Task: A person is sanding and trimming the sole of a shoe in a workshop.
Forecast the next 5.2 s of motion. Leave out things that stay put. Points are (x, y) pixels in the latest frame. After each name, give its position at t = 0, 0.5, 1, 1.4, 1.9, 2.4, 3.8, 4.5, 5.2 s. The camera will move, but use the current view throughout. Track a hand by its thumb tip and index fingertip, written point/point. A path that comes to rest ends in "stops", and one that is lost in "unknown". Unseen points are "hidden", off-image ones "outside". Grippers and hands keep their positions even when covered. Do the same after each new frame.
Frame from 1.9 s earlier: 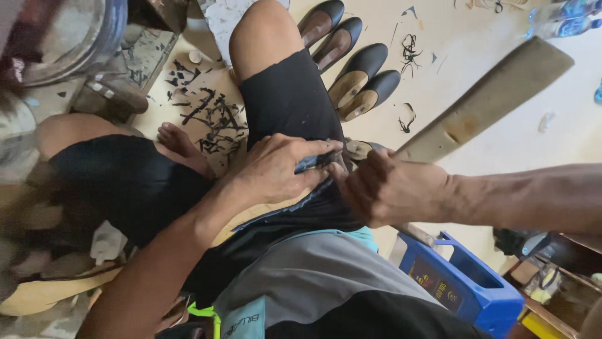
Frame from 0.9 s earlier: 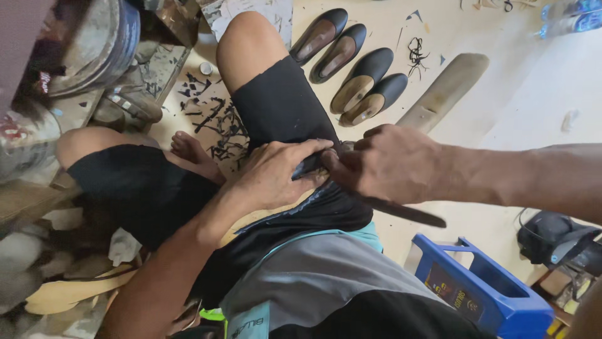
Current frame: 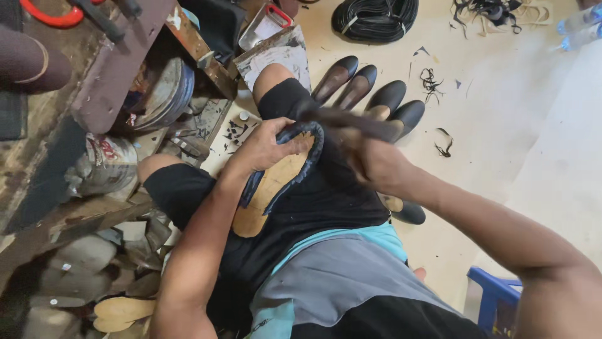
black shoe on a last with tan sole: (277, 179) (267, 180) (273, 174) (272, 176) (240, 189) (201, 276) (277, 185) (273, 192) (270, 199)
cobbler's hammer with wooden handle: (362, 143) (350, 147) (360, 136) (367, 153) (351, 235) (359, 234) stops
maroon sandpaper roll: (30, 61) (30, 61) (30, 61) (30, 61) (30, 61) (30, 61) (321, 127) (298, 132) (295, 139)
left hand: (309, 142)/(302, 133) (300, 140)/(294, 128) (298, 139)/(294, 125) (299, 136)/(297, 126) (234, 151)/(226, 124) (113, 258)/(139, 217) (241, 129)/(267, 120) (239, 139)/(270, 126) (239, 153)/(272, 131)
right hand: (335, 147)/(336, 111) (341, 153)/(343, 138) (348, 157)/(353, 145) (354, 166)/(357, 160) (355, 242)/(374, 232) (146, 134)/(111, 78) (318, 153)/(312, 103) (303, 145)/(280, 131) (295, 132)/(266, 129)

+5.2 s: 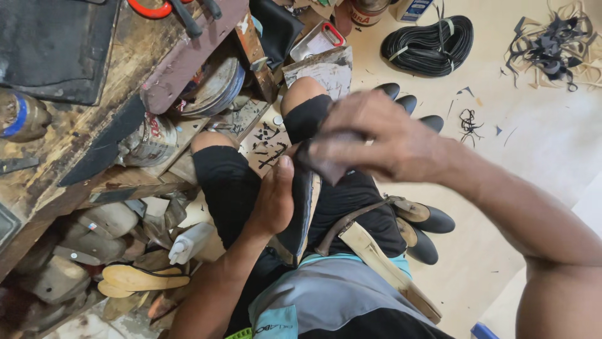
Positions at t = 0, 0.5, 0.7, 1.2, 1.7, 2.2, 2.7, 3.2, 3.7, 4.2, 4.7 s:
black shoe on a last with tan sole: (301, 207) (300, 209) (299, 211) (300, 205) (302, 202) (267, 198) (237, 171) (244, 185) (234, 187) (245, 199) (248, 204)
maroon sandpaper roll: (334, 155) (336, 155) (336, 154) (350, 160) (339, 160) (356, 118) (269, 154) (275, 138) (271, 137) (278, 181) (280, 157)
left hand: (283, 159)/(315, 144) (283, 164)/(316, 143) (282, 166)/(316, 146) (283, 166)/(312, 147) (322, 204)/(312, 153) (288, 210)/(270, 146) (261, 176)/(231, 125) (263, 185)/(230, 140) (252, 191)/(215, 149) (262, 197)/(235, 154) (262, 198)/(232, 165)
right hand: (338, 150)/(315, 143) (344, 159)/(315, 147) (347, 160)/(315, 149) (351, 180)/(332, 163) (347, 162)/(322, 155) (359, 147)/(340, 105) (266, 181)/(242, 151) (270, 167)/(225, 165) (261, 164)/(221, 147) (277, 195)/(238, 185) (277, 187)/(243, 180)

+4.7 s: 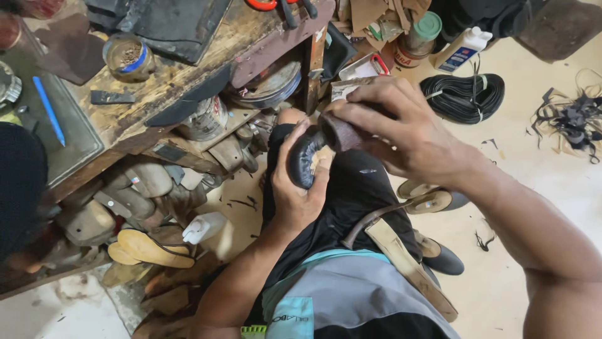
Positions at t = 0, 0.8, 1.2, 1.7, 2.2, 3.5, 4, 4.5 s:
black shoe on a last with tan sole: (309, 162) (299, 176) (303, 158) (299, 168) (294, 151) (192, 211) (168, 194) (164, 203)
maroon sandpaper roll: (346, 127) (329, 156) (360, 131) (333, 152) (368, 138) (248, 8) (138, 80) (67, 117)
left hand: (323, 159)/(304, 126) (314, 167)/(302, 132) (309, 173)/(303, 128) (312, 168)/(306, 128) (304, 165)/(271, 132) (147, 209)/(176, 181) (159, 193)/(136, 169) (170, 206)/(152, 178)
right hand: (343, 146)/(335, 119) (344, 163)/(314, 153) (350, 164)/(330, 169) (342, 168)/(318, 156) (360, 163)/(362, 115) (222, 15)/outside (93, 96)/(63, 34) (38, 137)/outside

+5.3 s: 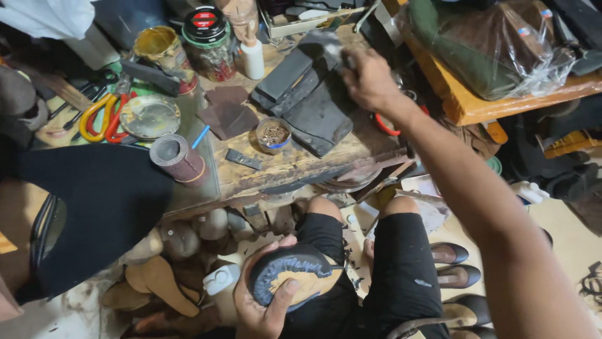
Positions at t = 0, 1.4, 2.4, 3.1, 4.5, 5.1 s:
black shoe on a last with tan sole: (293, 278) (404, 285) (404, 290) (403, 293) (408, 292) (312, 290)
flat steel knife: (346, 64) (444, 261) (482, 263) (493, 257) (503, 264) (404, 132)
left hand: (292, 282)/(276, 247) (385, 247)/(409, 243) (390, 256)/(409, 255) (391, 257)/(407, 256) (394, 259)/(417, 256) (304, 286)/(292, 246)
right hand: (349, 76)/(344, 56) (424, 266)/(432, 266) (430, 274)/(451, 265) (435, 274)/(457, 263) (435, 277)/(456, 269) (395, 137)/(375, 105)

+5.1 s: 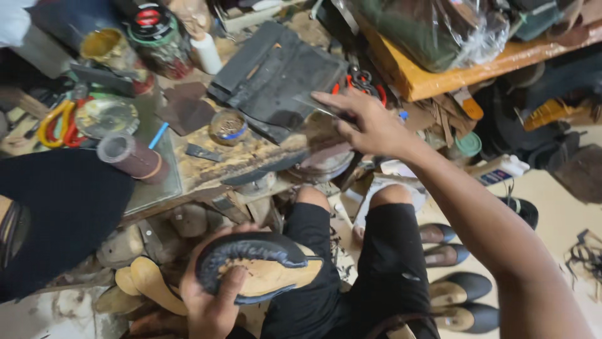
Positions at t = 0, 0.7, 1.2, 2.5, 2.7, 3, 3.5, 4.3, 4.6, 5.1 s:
black shoe on a last with tan sole: (256, 268) (231, 274) (250, 281) (357, 250) (358, 249) (364, 247) (365, 257) (381, 263) (384, 263) (387, 264)
maroon sandpaper roll: (132, 157) (132, 157) (141, 153) (408, 256) (391, 276) (386, 286) (394, 278) (426, 336) outside outside
flat steel knife: (331, 110) (281, 86) (270, 98) hidden hidden hidden hidden hidden hidden hidden
left hand: (244, 265)/(237, 230) (220, 274)/(220, 240) (251, 280)/(243, 238) (352, 223)/(353, 213) (354, 223)/(353, 213) (359, 223)/(357, 211) (357, 235)/(355, 220) (389, 252)/(370, 239) (388, 263)/(371, 247) (383, 261)/(368, 243)
right hand: (340, 118)/(317, 88) (308, 93)/(285, 89) (133, 186)/(138, 133) (415, 278)/(415, 233) (391, 299)/(402, 264) (398, 306)/(389, 286) (396, 302)/(401, 261) outside/(442, 319) outside/(448, 323) outside/(457, 327)

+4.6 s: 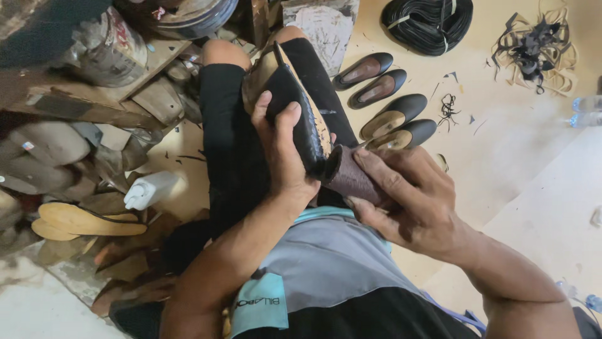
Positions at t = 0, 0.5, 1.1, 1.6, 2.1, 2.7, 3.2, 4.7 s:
black shoe on a last with tan sole: (292, 111) (296, 112) (294, 113) (296, 113) (295, 114) (289, 102) (288, 116) (239, 81)
maroon sandpaper roll: (357, 177) (363, 181) (365, 180) (371, 181) (370, 151) (341, 164) (348, 140) (298, 57)
left hand: (292, 110)/(275, 97) (285, 108)/(270, 94) (285, 110)/(270, 94) (290, 113)/(273, 99) (283, 109)/(267, 93) (285, 91)/(261, 81) (283, 93)/(262, 85) (265, 100)/(230, 17)
right hand: (354, 198)/(363, 153) (355, 200)/(372, 155) (354, 198)/(370, 151) (360, 201)/(377, 152) (361, 170)/(380, 121) (349, 173)/(338, 146) (352, 165)/(338, 140) (309, 84)/(311, 27)

